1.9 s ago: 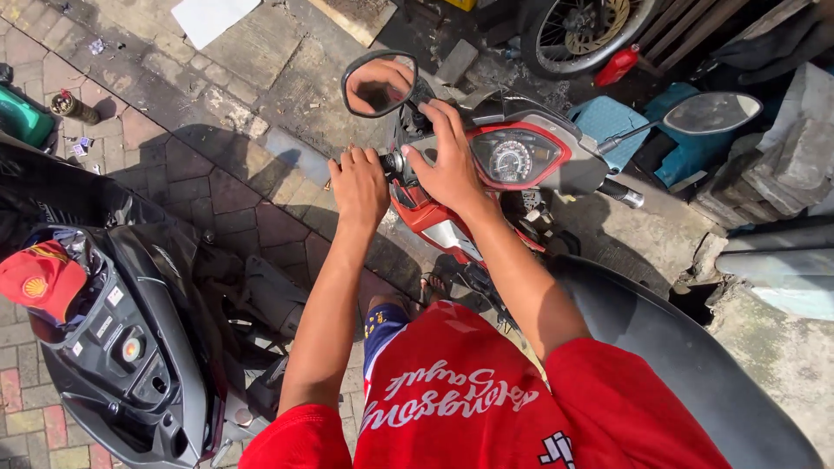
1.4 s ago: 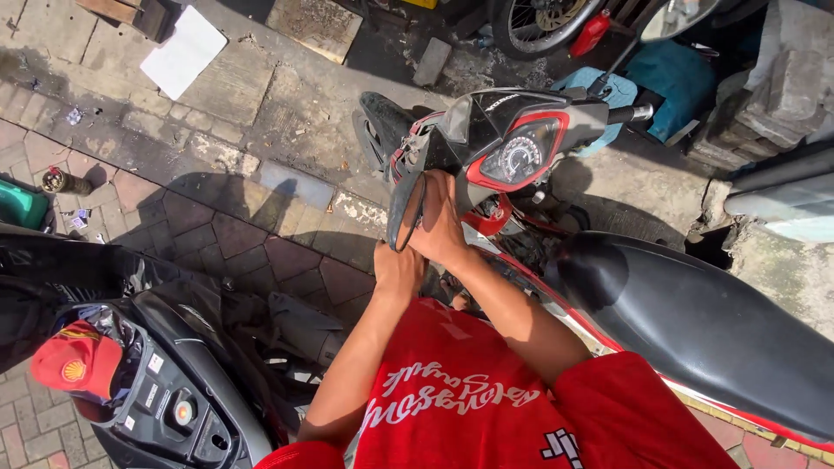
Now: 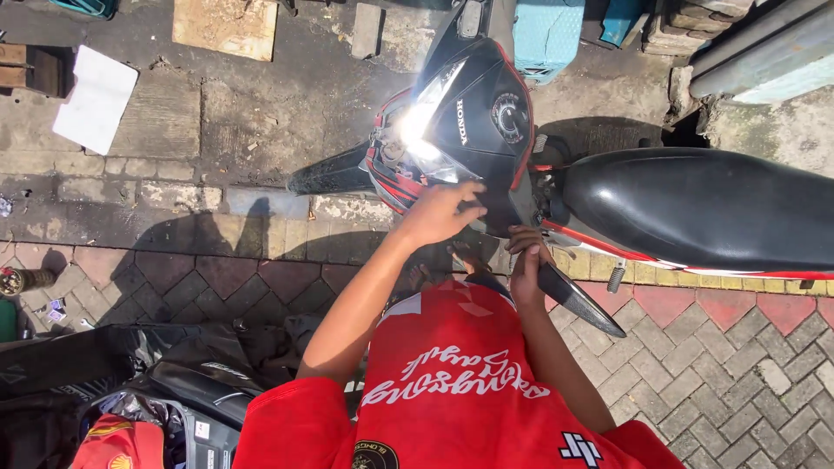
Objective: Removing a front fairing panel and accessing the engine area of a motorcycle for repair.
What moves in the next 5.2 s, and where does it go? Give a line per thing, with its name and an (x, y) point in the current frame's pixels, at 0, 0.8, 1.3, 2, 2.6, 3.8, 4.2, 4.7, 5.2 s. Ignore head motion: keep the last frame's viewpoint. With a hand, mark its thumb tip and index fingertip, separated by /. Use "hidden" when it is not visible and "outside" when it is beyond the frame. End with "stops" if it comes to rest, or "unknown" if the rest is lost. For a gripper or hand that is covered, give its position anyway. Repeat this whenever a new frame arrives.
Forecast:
motorcycle handlebar assembly with speedometer and headlight: (476, 120) (479, 119) (481, 121) (482, 121) (478, 121) (475, 119) (479, 123) (482, 150) (482, 171)
left hand: (482, 217)/(485, 201) (520, 214)/(530, 200) (521, 213)/(532, 200) (488, 235)/(504, 224) (505, 236)/(513, 230) (507, 240)/(510, 231) (537, 256)/(526, 238) (559, 288)/(552, 262) (561, 379)/(559, 360)
right hand: (538, 242)/(513, 255) (554, 235)/(519, 252) (543, 236)/(512, 253) (514, 248)/(533, 243) (516, 257)/(536, 252) (507, 292)/(506, 281) (602, 326)/(598, 312) (646, 359)/(639, 344) (623, 407)/(612, 389)

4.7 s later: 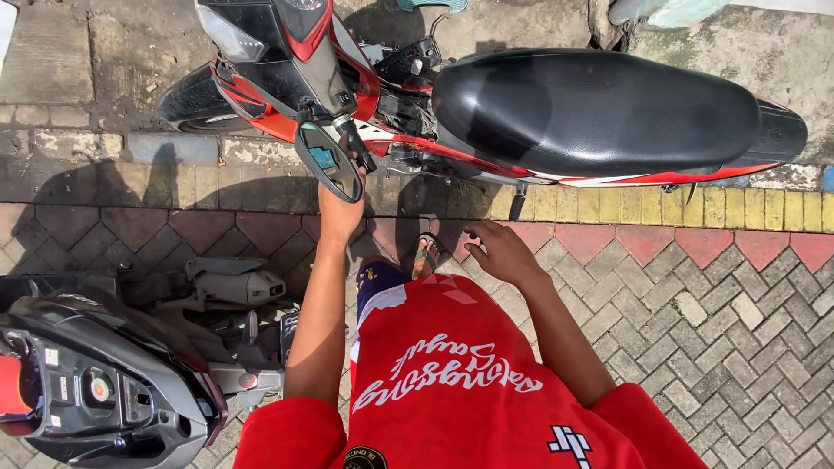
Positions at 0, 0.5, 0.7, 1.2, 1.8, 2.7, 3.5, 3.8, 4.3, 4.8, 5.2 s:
motorcycle handlebar assembly with speedometer and headlight: (280, 23) (288, 51) (288, 51) (288, 51) (288, 51) (288, 51) (288, 51) hidden hidden hidden hidden
left hand: (360, 170)/(346, 139) (382, 274)/(382, 255) (381, 319)/(379, 299) (397, 363)/(396, 347) (621, 269)/(626, 258) (801, 137)/(801, 128) (768, 115)/(731, 104) (759, 114)/(725, 118) (761, 114)/(739, 122) (773, 106)/(752, 120) (759, 75)/(744, 104)
right hand: (470, 250)/(466, 237) (444, 299)/(439, 283) (432, 320)/(429, 302) (425, 387)/(418, 366) (663, 322)/(660, 299) outside outside outside outside outside outside

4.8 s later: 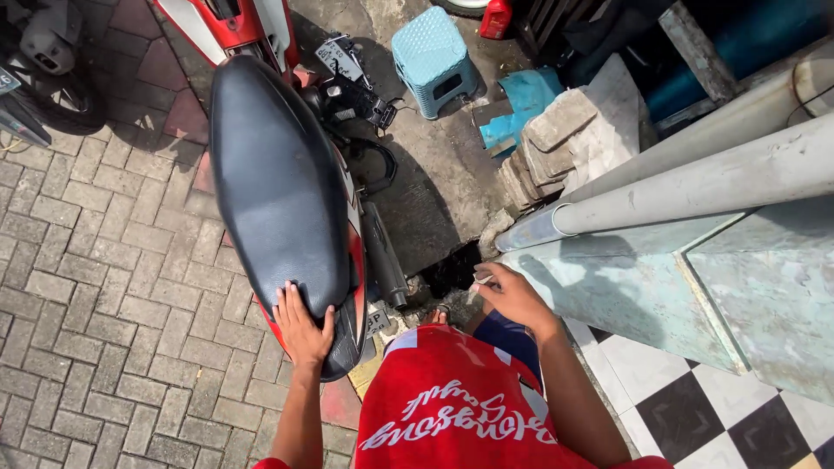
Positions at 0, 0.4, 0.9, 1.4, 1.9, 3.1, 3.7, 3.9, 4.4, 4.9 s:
black luggage rack: (367, 104) (367, 104) (367, 104) (367, 104) (367, 104) (358, 77) (353, 92) (352, 90) (365, 86) (365, 86)
left hand: (331, 307)/(292, 286) (320, 257)/(282, 257) (300, 132)/(270, 134) (302, 129)/(271, 133) (299, 123)/(271, 126) (381, 98)/(375, 93) (368, 112)/(369, 111) (368, 114)/(368, 113) (358, 103)/(351, 104) (352, 107)/(347, 94)
right hand: (473, 286)/(477, 268) (448, 196)/(442, 188) (419, 52)/(415, 51) (361, 72)/(360, 77) (365, 50)/(365, 54) (407, 30)/(403, 31) (406, 33)/(404, 37) (406, 34)/(404, 37) (409, 38)/(403, 41) (409, 42)/(403, 43)

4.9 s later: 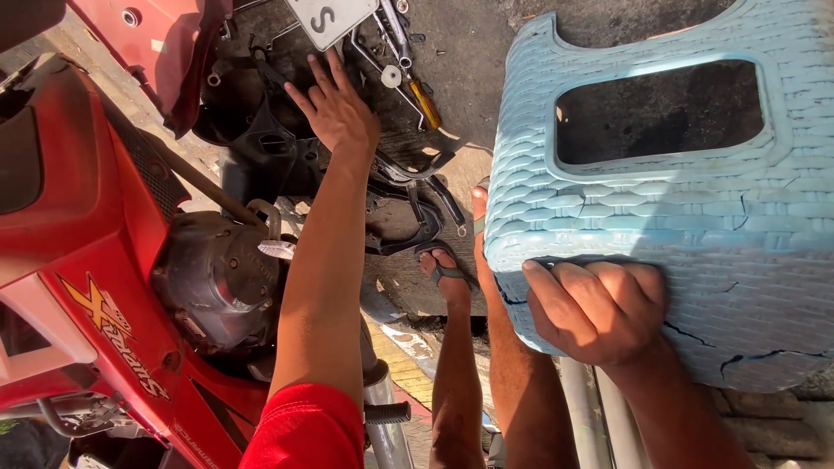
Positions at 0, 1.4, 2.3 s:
left hand: (346, 99)/(327, 49) (336, 69)/(343, 65) outside

